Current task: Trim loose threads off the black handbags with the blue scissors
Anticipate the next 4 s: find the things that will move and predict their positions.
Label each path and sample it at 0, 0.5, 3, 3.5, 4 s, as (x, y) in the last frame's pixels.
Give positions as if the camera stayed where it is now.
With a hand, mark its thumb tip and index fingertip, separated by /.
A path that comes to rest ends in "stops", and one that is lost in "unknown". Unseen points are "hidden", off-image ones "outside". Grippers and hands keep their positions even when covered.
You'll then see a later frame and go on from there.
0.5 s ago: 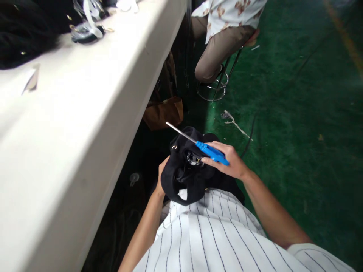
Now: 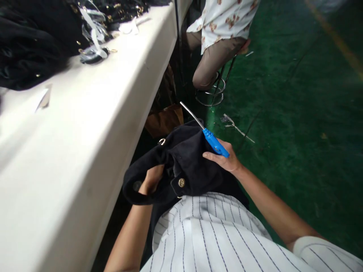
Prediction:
black handbag with gold hardware: (180, 166) (193, 174) hidden hidden (187, 174)
blue air blow gun with metal nozzle: (214, 142) (218, 149) (224, 155) (225, 158) (232, 164)
left hand: (168, 152)/(168, 154) (184, 177)/(189, 169) unknown
right hand: (202, 153)/(205, 145) (214, 151)/(215, 153) (232, 163)/(235, 163) (232, 164)/(240, 165) (240, 168)/(245, 171)

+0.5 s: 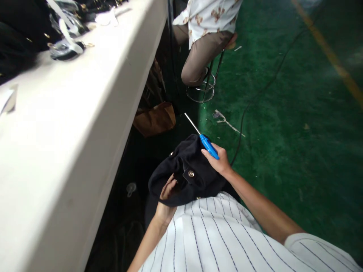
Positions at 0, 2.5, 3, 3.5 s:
blue air blow gun with metal nozzle: (208, 146) (214, 151) (215, 154) (222, 160)
right hand: (204, 149)/(205, 150) (222, 159)/(225, 159) (222, 160)/(229, 161) (229, 164)/(233, 166)

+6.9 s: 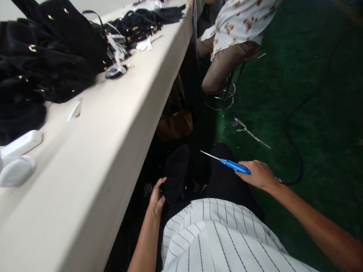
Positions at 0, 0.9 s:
blue air blow gun with metal nozzle: (233, 165) (256, 178)
right hand: (238, 173)/(242, 177) (256, 184)/(263, 190)

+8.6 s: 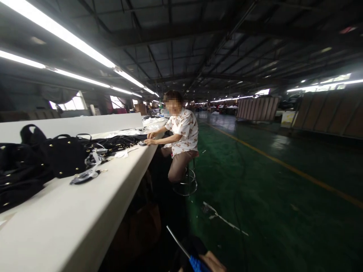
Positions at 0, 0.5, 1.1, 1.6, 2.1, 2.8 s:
blue air blow gun with metal nozzle: hidden hidden (207, 224) (182, 246) (186, 253) (193, 263)

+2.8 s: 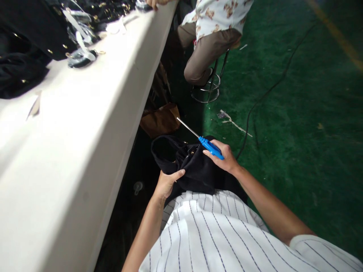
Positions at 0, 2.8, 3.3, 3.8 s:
black handbag with gold hardware: (190, 165) hidden (168, 155) hidden
blue air blow gun with metal nozzle: (210, 147) (227, 160) (219, 175) (214, 165)
right hand: (205, 150)/(209, 149) (232, 165)/(236, 168) (226, 174)/(231, 176) (221, 168)/(223, 169)

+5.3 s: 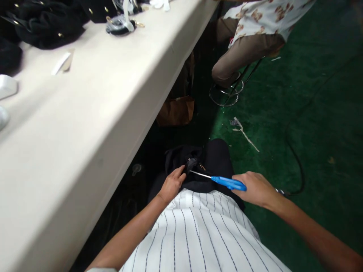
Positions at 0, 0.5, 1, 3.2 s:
blue air blow gun with metal nozzle: (227, 182) (230, 183) (223, 185) (233, 153)
right hand: (236, 182)/(238, 186) (239, 186)/(242, 190) (232, 183)/(237, 187) (234, 158)/(236, 163)

